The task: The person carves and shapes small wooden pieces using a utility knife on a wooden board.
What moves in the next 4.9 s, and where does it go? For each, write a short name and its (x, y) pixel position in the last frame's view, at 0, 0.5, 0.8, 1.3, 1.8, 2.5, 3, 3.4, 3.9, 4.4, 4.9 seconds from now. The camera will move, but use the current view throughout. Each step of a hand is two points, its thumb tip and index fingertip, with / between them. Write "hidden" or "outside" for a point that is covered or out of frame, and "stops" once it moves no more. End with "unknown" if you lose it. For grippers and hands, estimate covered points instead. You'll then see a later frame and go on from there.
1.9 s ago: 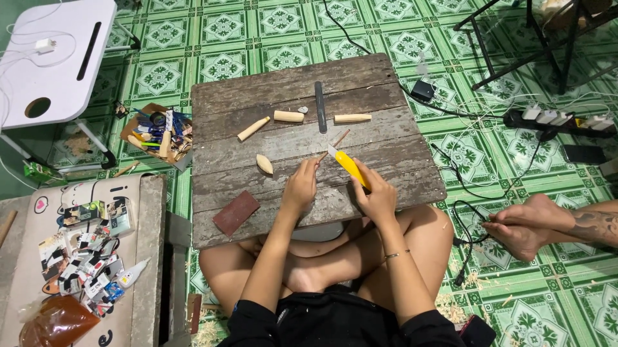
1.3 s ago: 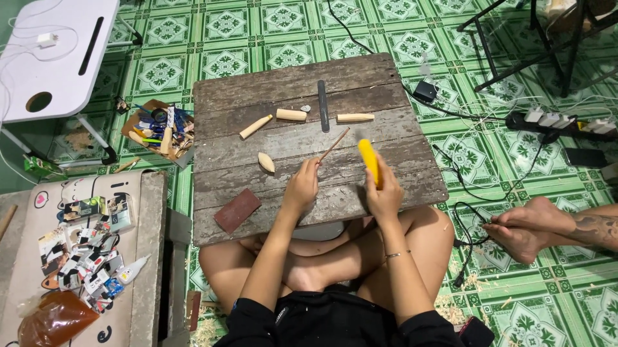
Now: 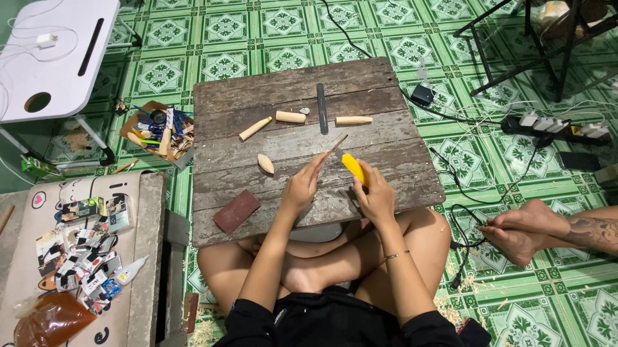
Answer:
yellow utility knife: (353, 168) (348, 168) (348, 169) (345, 172) (345, 172) (365, 164) (363, 167) (346, 178) (344, 177) (344, 177) (354, 167)
thin brown wooden stick: (331, 150) (334, 151) (335, 152) (333, 151) (334, 152) (329, 156) (332, 151) (332, 151) (332, 155) (329, 152) (278, 147)
left hand: (318, 169)/(326, 154) (318, 170)/(327, 156) (317, 172)/(328, 156) (315, 171)/(324, 156) (316, 173)/(325, 156) (316, 172)/(327, 157) (317, 172)/(325, 156) (318, 171)/(320, 164) (319, 173)/(321, 169) (316, 172)/(319, 168) (284, 162)/(285, 151)
right hand: (355, 179)/(359, 161) (351, 180)/(351, 160) (351, 179)/(351, 160) (348, 183)/(346, 164) (349, 182)/(348, 164) (361, 174)/(366, 158) (359, 174)/(366, 163) (344, 185)/(351, 174) (345, 185)/(350, 173) (345, 185)/(350, 173) (353, 175)/(358, 166)

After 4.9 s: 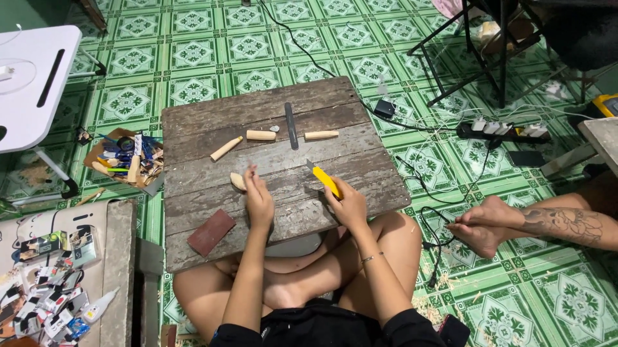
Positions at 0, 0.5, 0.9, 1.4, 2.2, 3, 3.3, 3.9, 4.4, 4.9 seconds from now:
yellow utility knife: (326, 180) (326, 182) (326, 183) (326, 182) (325, 180) (322, 127) (318, 136) stops
thin brown wooden stick: (251, 166) (241, 160) (246, 157) (255, 154) (280, 160) (307, 126) (303, 133) (309, 122) (309, 122) (303, 118)
left hand: (258, 180)/(259, 169) (249, 178)/(255, 170) (255, 178)/(259, 168) (259, 177)/(267, 170) (273, 174)/(283, 176) (303, 135)/(309, 130) (304, 138)/(306, 126) (313, 141)/(310, 130) (313, 139)/(309, 129) (313, 134)/(307, 125)
right hand: (327, 188)/(331, 179) (326, 189)/(331, 179) (326, 189)/(331, 180) (326, 188)/(331, 179) (326, 186)/(331, 178) (329, 120)/(327, 137) (326, 128)/(330, 141) stops

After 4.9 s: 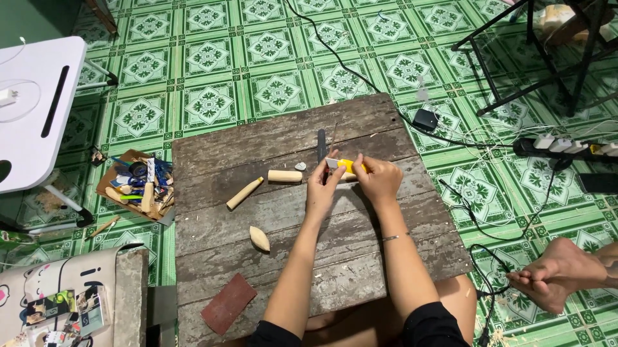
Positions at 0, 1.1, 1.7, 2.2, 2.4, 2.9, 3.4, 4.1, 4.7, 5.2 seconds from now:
yellow utility knife: (348, 166) (350, 165) (350, 165) (347, 167) (347, 167) (347, 168) (346, 165) (350, 164) (360, 159) (356, 169)
left hand: (346, 167)/(337, 152) (346, 168)/(336, 158) (349, 169)/(336, 155) (349, 169)/(333, 156) (346, 169)/(327, 163) (346, 171)/(340, 161) (348, 165)/(336, 155) (347, 169)/(331, 164) (349, 169)/(343, 161) (334, 170)/(341, 159)
right hand: (361, 156)/(365, 174) (363, 156)/(366, 171) (363, 156)/(365, 172) (362, 157)/(362, 171) (361, 158)/(359, 168) (360, 158)/(359, 168) (361, 158)/(359, 168) (364, 157)/(363, 166) (374, 153)/(373, 169) (369, 155)/(371, 170)

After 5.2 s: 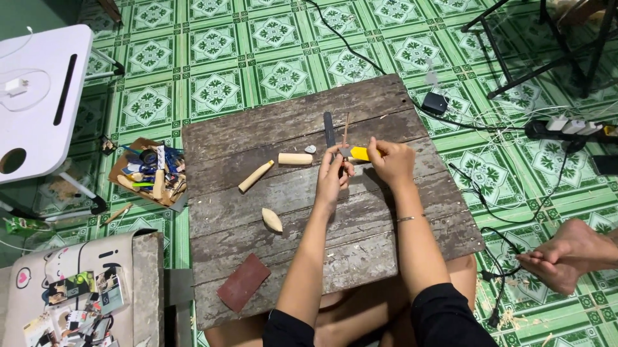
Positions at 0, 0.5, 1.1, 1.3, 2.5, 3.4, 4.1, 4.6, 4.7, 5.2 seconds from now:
yellow utility knife: (360, 153) (360, 154) (358, 158) (358, 157) (368, 143) (378, 139) (384, 137) (373, 148) (374, 148) (381, 144)
thin brown wooden stick: (346, 136) (350, 137) (349, 141) (348, 140) (343, 135) (349, 135) (356, 136) stops
left hand: (338, 154)/(345, 143) (358, 160)/(351, 142) (357, 160)/(356, 139) (357, 160)/(354, 136) (340, 152)/(344, 143) (345, 153)/(347, 138) (349, 154)/(354, 138) (351, 157)/(354, 141) stops
right hand: (373, 139)/(375, 155) (376, 141)/(379, 158) (372, 143)/(376, 158) (372, 143)/(376, 158) (383, 132)/(379, 151) (393, 130)/(388, 148) (399, 128)/(392, 147) (389, 135)/(391, 154) (391, 134)/(393, 154) (396, 131)/(393, 150)

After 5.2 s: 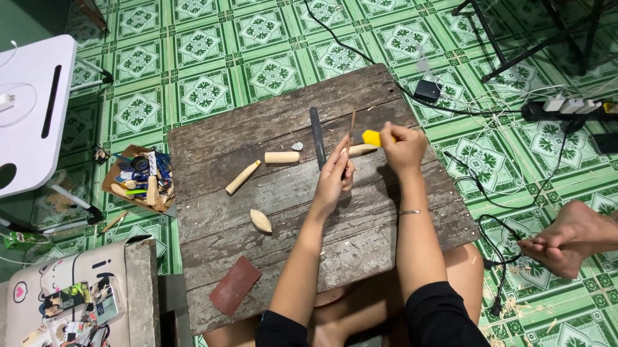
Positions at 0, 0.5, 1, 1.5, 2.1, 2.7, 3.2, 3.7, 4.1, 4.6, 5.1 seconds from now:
yellow utility knife: (373, 138) (361, 150) (361, 148) (367, 141) (387, 129) (382, 130) (360, 145) (363, 142) (361, 145) (358, 147) (355, 149)
thin brown wooden stick: (351, 132) (349, 133) (350, 132) (351, 133) (359, 133) (346, 139) (342, 151) stops
right hand: (387, 123)/(386, 143) (374, 134)/(381, 152) (378, 132)/(383, 153) (383, 124)/(383, 144) (404, 120)/(395, 142) (394, 120)/(387, 140) (369, 130)/(380, 151) (375, 128)/(382, 149) (373, 131)/(381, 152) (370, 132)/(378, 151) (367, 134)/(376, 153)

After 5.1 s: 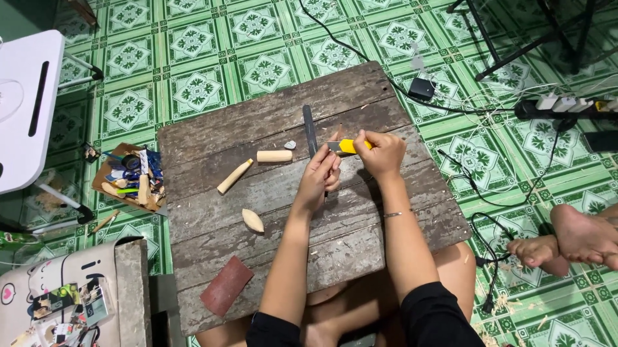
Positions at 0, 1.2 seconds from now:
right hand: (362, 132)/(370, 151) (374, 129)/(369, 144)

